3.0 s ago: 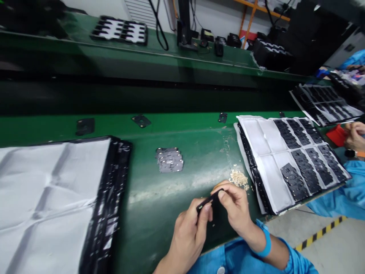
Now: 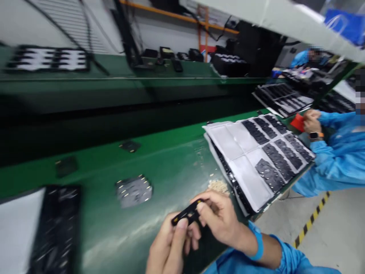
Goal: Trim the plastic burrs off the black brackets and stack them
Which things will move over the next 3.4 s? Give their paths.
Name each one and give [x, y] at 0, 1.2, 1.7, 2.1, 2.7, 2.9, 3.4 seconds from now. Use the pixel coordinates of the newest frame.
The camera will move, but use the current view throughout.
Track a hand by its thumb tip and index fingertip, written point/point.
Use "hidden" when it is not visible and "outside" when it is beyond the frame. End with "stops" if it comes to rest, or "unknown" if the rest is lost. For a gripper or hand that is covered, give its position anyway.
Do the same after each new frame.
black plastic bracket: [189, 212] [190, 220] [193, 221] [188, 225] [185, 229] [185, 227] [183, 235]
right hand: [198, 206]/[190, 207] [198, 211]/[193, 215] [198, 209]/[198, 217] [197, 212]/[192, 218] [195, 223]/[186, 225] [191, 219]/[187, 222] [186, 216]/[188, 227]

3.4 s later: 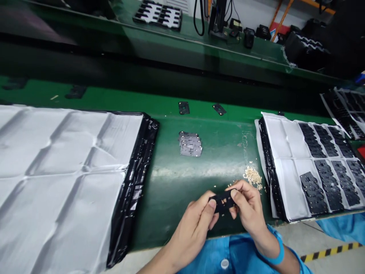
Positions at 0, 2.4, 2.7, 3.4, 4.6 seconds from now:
black plastic bracket: [223, 201] outside [151, 214] [231, 189] [236, 189]
left hand: [217, 199]/[218, 218] outside [157, 213]/[150, 227] [228, 192]/[222, 202] [235, 192]/[228, 200]

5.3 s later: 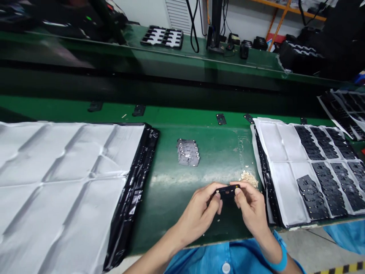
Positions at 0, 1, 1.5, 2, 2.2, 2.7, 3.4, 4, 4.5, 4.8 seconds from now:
black plastic bracket: [228, 191] [224, 194] [227, 192] [227, 193] [231, 188] [227, 187] [226, 189] [231, 184] [227, 187] [226, 188]
left hand: [221, 191]/[229, 196] [216, 189]/[225, 197] [219, 186]/[227, 197] [220, 196]/[228, 199] [221, 194]/[226, 198] [221, 184]/[231, 185] [221, 187]/[227, 191] [221, 190]/[225, 179] [218, 182]/[225, 185] [219, 186]/[228, 186]
right hand: [236, 188]/[228, 188] [235, 195]/[225, 193] [237, 194]/[227, 192] [238, 192]/[229, 190] [242, 189]/[233, 184] [238, 190]/[230, 182] [236, 192]/[229, 182] [241, 189]/[235, 179] [237, 191]/[230, 181] [236, 191]/[230, 182]

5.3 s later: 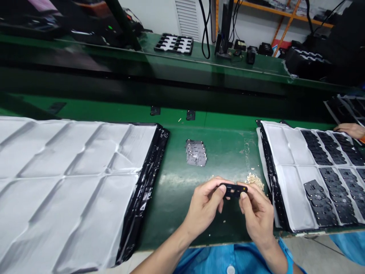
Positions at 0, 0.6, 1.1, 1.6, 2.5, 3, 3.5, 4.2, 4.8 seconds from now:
black plastic bracket: [233, 190] [231, 194] [230, 195] [231, 198] [231, 200] [227, 200] [224, 202] [200, 179] hidden
left hand: [226, 185]/[233, 188] [224, 189]/[234, 193] [221, 187]/[227, 200] [226, 189]/[231, 201] [225, 196]/[233, 205] [222, 193]/[227, 204] [221, 199]/[227, 206] [193, 177]/[197, 176] [194, 160]/[193, 147]
right hand: [243, 194]/[234, 187] [240, 196]/[232, 189] [239, 197]/[231, 189] [241, 194]/[233, 195] [241, 190]/[232, 196] [235, 193]/[228, 198] [234, 189]/[230, 199] [206, 178]/[202, 180] [198, 160]/[194, 146]

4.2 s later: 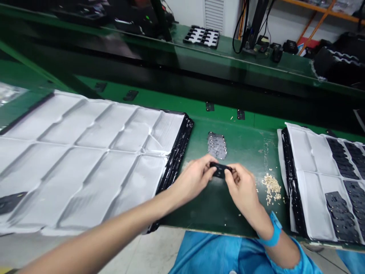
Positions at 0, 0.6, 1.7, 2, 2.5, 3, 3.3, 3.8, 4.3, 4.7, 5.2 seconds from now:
stack of black brackets: [217, 145] [214, 146] [331, 182] [328, 187] [334, 189] [332, 184] [331, 184] [330, 183] [327, 180] [333, 162] [330, 174]
left hand: [214, 168]/[218, 167] [213, 152]/[214, 140] [331, 184]/[334, 181] [327, 184]/[337, 186] [320, 184]/[326, 185] [323, 182]/[319, 177] [327, 178]/[316, 176] [326, 182]/[319, 175] [317, 173]/[317, 173] [325, 162]/[324, 163] [321, 173]/[320, 173]
right hand: [227, 170]/[223, 172] [217, 153]/[214, 139] [340, 211]/[341, 208] [337, 207]/[333, 200] [332, 197]/[329, 182] [331, 186]/[327, 180] [329, 190]/[326, 185] [330, 189]/[328, 186] [325, 188]/[321, 186] [329, 186]/[322, 185] [330, 191]/[322, 186]

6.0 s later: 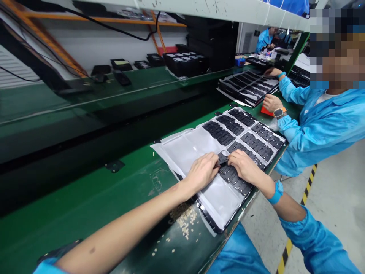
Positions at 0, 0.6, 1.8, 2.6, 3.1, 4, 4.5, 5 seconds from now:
stack of black brackets: [222, 159] [211, 151] [146, 221] [204, 146] [211, 151] stops
left hand: [216, 166]/[218, 167] [215, 155]/[212, 157] [142, 226]/[141, 228] [208, 142]/[209, 140] [216, 144]/[215, 142] [214, 149]/[214, 144] [188, 154]/[192, 150] [41, 219]/[27, 224]
right hand: [231, 162]/[227, 168] [232, 162]/[226, 163] [161, 227]/[158, 228] [221, 164]/[208, 157] [228, 158]/[217, 156] [230, 169]/[218, 165] [222, 199]/[207, 206] outside

